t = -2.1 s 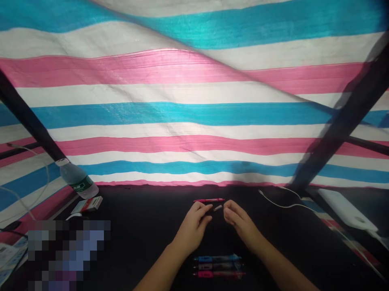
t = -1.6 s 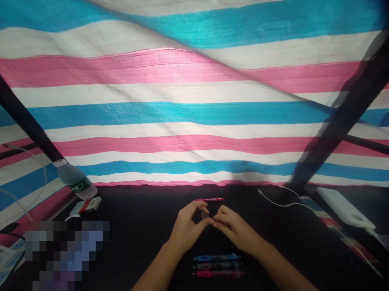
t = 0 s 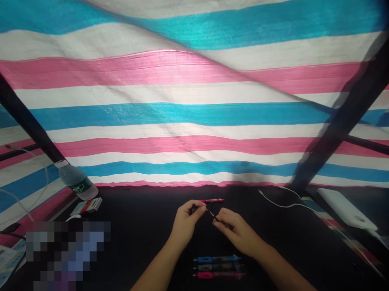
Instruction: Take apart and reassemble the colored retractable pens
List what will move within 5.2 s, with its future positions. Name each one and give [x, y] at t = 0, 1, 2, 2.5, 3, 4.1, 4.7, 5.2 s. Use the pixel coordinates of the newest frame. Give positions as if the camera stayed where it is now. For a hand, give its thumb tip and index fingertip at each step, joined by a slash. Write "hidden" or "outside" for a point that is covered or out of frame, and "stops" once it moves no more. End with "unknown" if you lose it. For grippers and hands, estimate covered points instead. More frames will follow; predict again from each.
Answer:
black retractable pen: [205, 209] [206, 210] [209, 208] [210, 212] [214, 221] [211, 212] stops
left hand: [205, 208]/[205, 207] [205, 206]/[205, 206] [206, 213]/[212, 202] [205, 213]/[213, 206] [213, 224]/[219, 222] [208, 216]/[213, 211] [206, 213]/[210, 209] [206, 216]/[211, 212]
right hand: [215, 222]/[216, 231] [217, 217]/[215, 223] [219, 215]/[215, 215] [219, 216]/[215, 216] [216, 225]/[217, 221] [222, 214]/[214, 208] [224, 211]/[215, 207] [224, 215]/[213, 206]

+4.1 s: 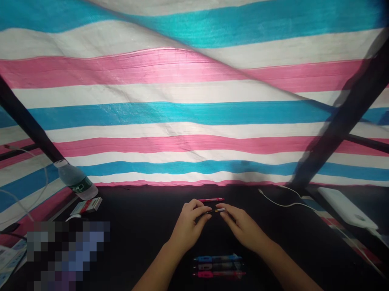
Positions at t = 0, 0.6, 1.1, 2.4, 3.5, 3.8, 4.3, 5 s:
black retractable pen: [211, 211] [211, 209] [211, 212] [212, 216] [212, 217] [213, 216] [214, 217] [213, 236]
left hand: [209, 215]/[213, 211] [206, 212]/[211, 208] [206, 215]/[212, 212] [211, 219]/[213, 214] [212, 220]/[215, 217] [212, 219]/[214, 216] [212, 219]/[216, 217] [210, 241]/[210, 239]
right hand: [222, 213]/[214, 207] [224, 211]/[216, 207] [225, 214]/[214, 205] [220, 217]/[220, 218] [219, 216]/[220, 219] [219, 214]/[221, 222] [219, 214]/[223, 228] [220, 241]/[221, 241]

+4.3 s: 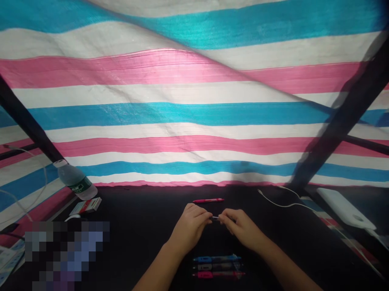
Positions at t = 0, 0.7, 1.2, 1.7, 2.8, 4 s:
black retractable pen: [213, 217] [212, 237] [214, 251] stops
red retractable pen: [208, 200] [208, 200] [208, 200] [208, 200] [209, 205] [212, 216]
left hand: [211, 219]/[215, 217] [209, 241]/[210, 240] [209, 251]/[212, 250] [211, 253]/[212, 251] [196, 209]/[201, 211] [206, 214]/[207, 221]
right hand: [218, 214]/[223, 228] [220, 241]/[220, 241] [223, 252]/[223, 253] [226, 252]/[224, 253] [221, 214]/[217, 217] [218, 216]/[215, 218]

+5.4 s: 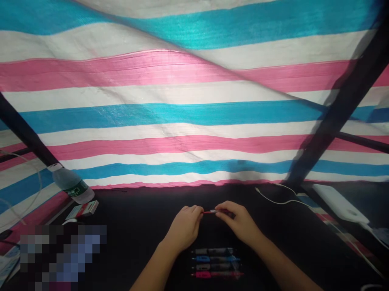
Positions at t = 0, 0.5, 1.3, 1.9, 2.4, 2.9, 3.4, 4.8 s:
red retractable pen: [208, 212] [194, 203] [207, 215] [203, 212] [201, 214] [199, 209] [205, 212] [209, 214]
left hand: [202, 214]/[205, 217] [198, 203]/[198, 211] [211, 215]/[212, 216] [211, 212]/[212, 214] [213, 215]/[210, 218] [202, 203]/[206, 210] [209, 208]/[208, 216] [211, 214]/[211, 217]
right hand: [216, 213]/[214, 212] [221, 205]/[217, 204] [216, 213]/[216, 213] [223, 204]/[220, 206] [214, 215]/[214, 221] [222, 199]/[223, 213] [216, 208]/[217, 213] [228, 200]/[223, 210]

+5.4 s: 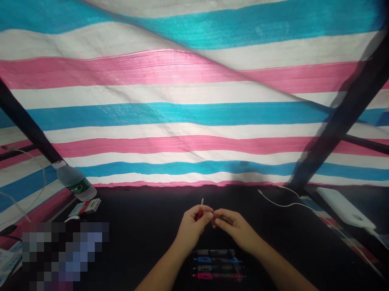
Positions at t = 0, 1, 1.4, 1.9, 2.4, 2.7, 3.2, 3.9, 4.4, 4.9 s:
red retractable pen: [204, 213] [207, 214] [206, 211] [195, 200] [203, 210] [203, 210] [191, 204] [200, 208] [205, 209] [208, 208]
left hand: [213, 212]/[212, 212] [215, 221]/[211, 212] [211, 215]/[209, 212] [196, 201]/[193, 203] [206, 209]/[206, 212] [206, 208]/[208, 209] [199, 201]/[199, 200] [203, 204]/[204, 205] [204, 207]/[208, 202] [204, 209]/[211, 204]
right hand: [215, 220]/[211, 221] [213, 222]/[212, 227] [212, 224]/[210, 228] [215, 220]/[212, 223] [216, 221]/[215, 228] [214, 222]/[211, 224] [217, 217]/[213, 217] [215, 219]/[212, 218] [216, 217]/[212, 218] [217, 215]/[213, 215]

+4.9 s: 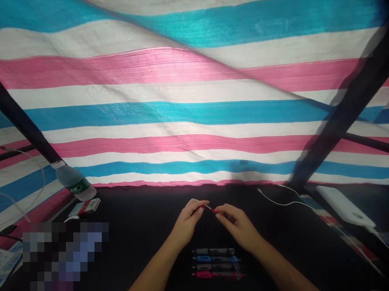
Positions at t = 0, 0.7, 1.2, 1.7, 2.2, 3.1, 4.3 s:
red retractable pen: [207, 208] [210, 217] [213, 218] [207, 205] [208, 206] [210, 214] [212, 218]
left hand: [203, 208]/[210, 203] [207, 219]/[215, 215] [212, 221]/[222, 217] [208, 211]/[210, 206] [207, 212]/[210, 207] [207, 216]/[211, 213] [211, 219]/[214, 215]
right hand: [216, 214]/[212, 214] [218, 220]/[215, 221] [213, 224]/[216, 218] [223, 207]/[216, 201] [224, 205]/[215, 202] [221, 216]/[210, 211] [218, 213]/[220, 224]

